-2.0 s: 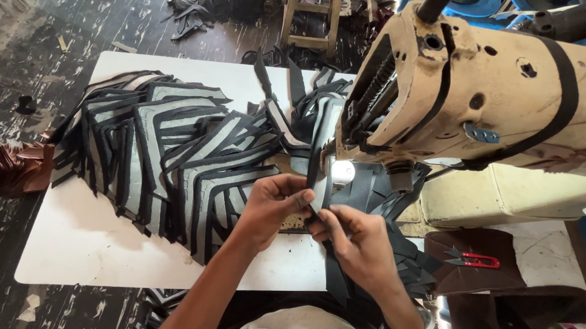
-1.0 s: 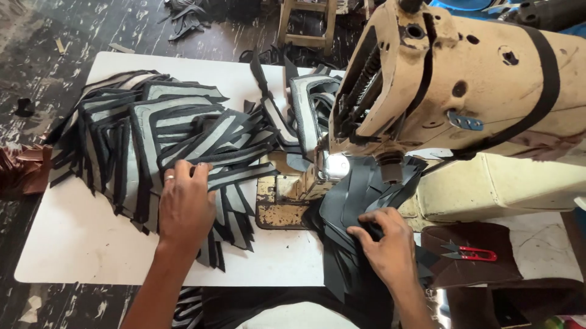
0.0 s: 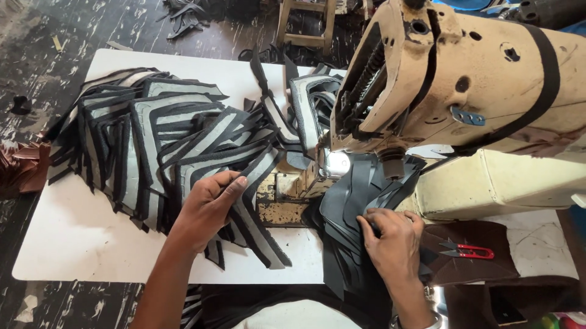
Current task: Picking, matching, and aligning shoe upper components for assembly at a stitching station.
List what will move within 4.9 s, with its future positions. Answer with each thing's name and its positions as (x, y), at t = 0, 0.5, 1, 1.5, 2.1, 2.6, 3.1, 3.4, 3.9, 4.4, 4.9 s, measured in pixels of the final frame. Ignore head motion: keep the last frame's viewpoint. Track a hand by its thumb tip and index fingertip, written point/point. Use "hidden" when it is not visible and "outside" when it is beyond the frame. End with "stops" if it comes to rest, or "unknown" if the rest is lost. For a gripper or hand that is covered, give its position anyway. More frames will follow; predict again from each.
grey and black V-shaped shoe piece: (238, 199) (276, 214) (311, 232) (307, 253) (308, 238) (314, 204) (321, 166) (317, 175) (316, 134) (305, 98) (297, 97)
grey and black V-shaped shoe piece: (187, 170) (187, 170) (187, 170) (187, 170) (187, 170) (187, 170) (187, 170) (187, 170) (187, 170) (187, 170) (204, 169)
plain black lining piece: (353, 208) (359, 210) (332, 259) hidden hidden hidden hidden hidden hidden hidden hidden
left hand: (242, 180)/(253, 190) (268, 196)/(283, 197) (306, 211)/(318, 208) (307, 207)/(308, 195) (312, 176)/(312, 158) (303, 200)/(311, 185) (310, 176)/(310, 167) (313, 188)/(317, 171) (305, 198)/(309, 187) (311, 146)/(309, 147) (200, 183)/(193, 161)
right hand: (360, 221)/(363, 221) (367, 224)/(366, 221) (329, 250)/(323, 251) (309, 304)/(320, 303) (319, 274)/(325, 277) (325, 228)/(320, 224) (325, 184)/(327, 189) (320, 210)/(319, 200) (316, 218)/(310, 214) (326, 186)/(319, 194) (360, 227)/(372, 224)

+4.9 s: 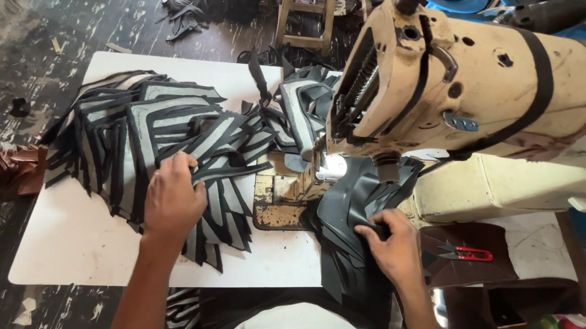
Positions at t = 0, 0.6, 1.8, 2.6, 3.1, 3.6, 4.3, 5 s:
grey and black V-shaped shoe piece: (201, 174) (307, 220) (302, 255) (308, 207) (316, 170) (310, 184) (312, 111) (292, 98)
grey and black V-shaped shoe piece: hidden (171, 179) (171, 179) (171, 179) (171, 179) (171, 179) (171, 179) (189, 162)
plain black lining piece: (353, 212) (327, 213) hidden hidden hidden hidden hidden hidden
left hand: (198, 186)/(191, 164) (301, 211)/(311, 208) (308, 193)/(311, 174) (303, 202)/(311, 184) (310, 180)/(310, 170) (304, 200)/(310, 183) (309, 169)/(315, 165) (196, 181)/(183, 162)
right hand: (359, 230)/(371, 227) (326, 220)/(315, 218) (303, 300)/(315, 301) (323, 227)/(322, 232) (328, 183)/(328, 192) (313, 223)/(310, 218) (325, 191)/(312, 194) (342, 224)/(354, 213)

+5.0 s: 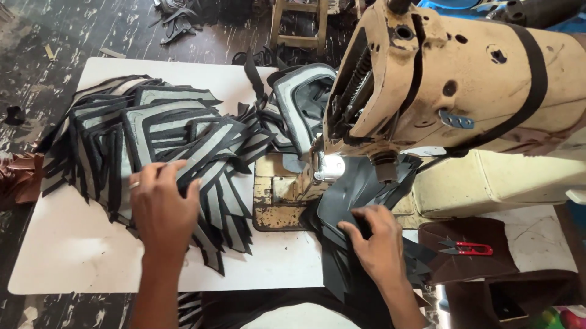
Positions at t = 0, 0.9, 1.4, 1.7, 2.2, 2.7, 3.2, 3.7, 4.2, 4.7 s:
grey and black V-shaped shoe piece: (188, 164) (287, 230) (311, 241) (315, 246) (307, 241) (312, 244) (308, 261) (305, 253) (310, 220) (314, 184)
plain black lining piece: (346, 208) (357, 235) (335, 268) (329, 252) (333, 271) hidden hidden hidden hidden hidden
left hand: (195, 183)/(183, 164) (278, 211)/(288, 209) (306, 223)/(310, 235) (310, 246)/(319, 238) (303, 242)/(306, 231) (310, 241)/(314, 225) (308, 219)/(309, 193) (312, 189)/(314, 172) (313, 188)/(308, 156) (313, 199)/(312, 184)
right hand: (342, 224)/(354, 213) (331, 234)/(335, 237) (322, 248)/(313, 236) (328, 269)/(326, 263) (327, 262)/(323, 264) (321, 267)/(321, 271) (315, 302)/(320, 305) (311, 295)/(313, 297) (318, 247)/(314, 241) (324, 198)/(321, 200)

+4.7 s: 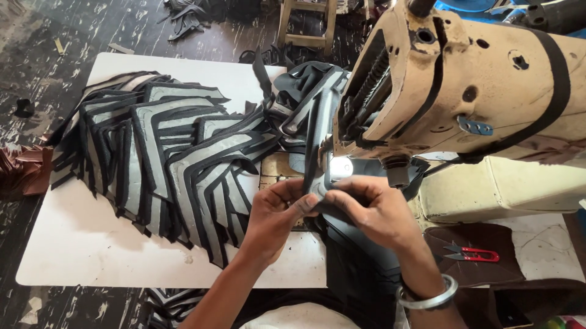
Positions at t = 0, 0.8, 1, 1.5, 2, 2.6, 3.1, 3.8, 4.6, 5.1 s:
grey and black V-shaped shoe piece: (319, 183) (316, 181) (317, 162) (314, 118) (307, 113) stops
grey and black V-shaped shoe piece: (178, 166) (178, 166) (178, 166) (178, 166) (178, 166) (189, 180) (287, 237) (312, 246) (301, 245) (304, 265)
plain black lining piece: hidden hidden hidden hidden (346, 207) (351, 217) (317, 219) (336, 260) hidden hidden
left hand: (317, 198)/(316, 183) (308, 212)/(311, 198) (307, 211)/(309, 197) (316, 154)/(315, 156) (230, 152)/(221, 130) (205, 183)/(192, 172) (283, 207)/(282, 175) (309, 240)/(318, 234) (302, 231)/(304, 217) (309, 212)/(309, 186)
right hand: (329, 197)/(326, 199) (317, 236)/(313, 238) (317, 235)/(310, 229) (333, 179)/(321, 194) (341, 221)/(356, 222) (362, 233)/(360, 218) (326, 229)/(317, 212) (331, 259)/(326, 257) (314, 272)/(315, 269) (313, 306)/(317, 307)

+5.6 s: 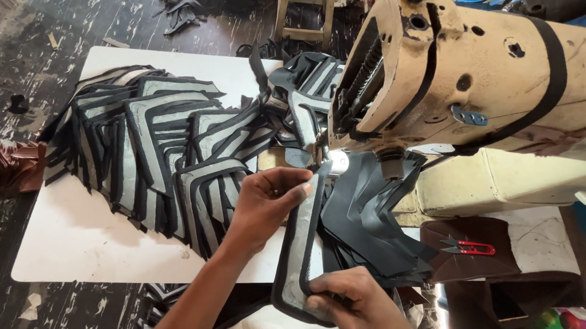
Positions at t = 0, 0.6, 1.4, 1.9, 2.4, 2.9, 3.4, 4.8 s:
grey and black V-shaped shoe piece: (297, 260) (305, 223) (316, 166) (309, 175) (307, 123) (304, 102) stops
grey and black V-shaped shoe piece: (186, 177) (186, 177) (186, 177) (186, 177) (186, 177) (186, 177) (189, 189) (306, 237)
plain black lining piece: (343, 212) (343, 212) hidden hidden hidden hidden (344, 214) (324, 233)
left hand: (308, 193)/(311, 176) (312, 178)/(304, 142) (308, 165)/(304, 155) (301, 204)/(305, 188) (305, 178)/(309, 171) (304, 145)/(299, 139) (199, 189)/(188, 174) (303, 223)/(311, 222)
right hand: (306, 307)/(313, 309) (316, 253)/(316, 248) (330, 182)/(325, 186) (312, 224)/(308, 225) (317, 197)/(307, 197) (330, 190)/(322, 201) (350, 227)/(354, 223) (324, 238)/(317, 236)

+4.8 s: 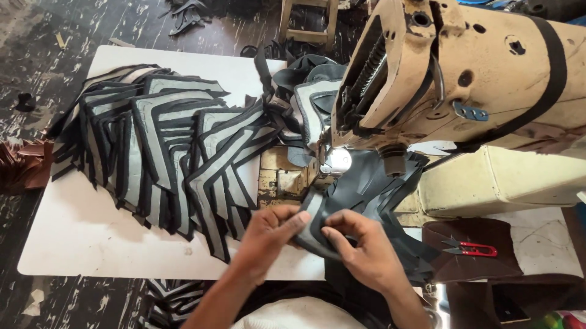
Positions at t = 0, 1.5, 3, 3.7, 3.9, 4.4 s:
grey and black V-shaped shoe piece: (309, 230) (307, 251) (317, 179) (314, 168) (313, 151) (311, 113)
left hand: (306, 219)/(313, 219) (313, 211)/(311, 173) (315, 189)/(313, 173) (308, 194)/(313, 179) (302, 201)/(308, 190) (313, 159)/(315, 159)
right hand: (326, 235)/(319, 233) (314, 298)/(315, 297) (329, 187)/(324, 189) (316, 219)/(314, 224) (312, 227)/(305, 229) (325, 182)/(314, 192)

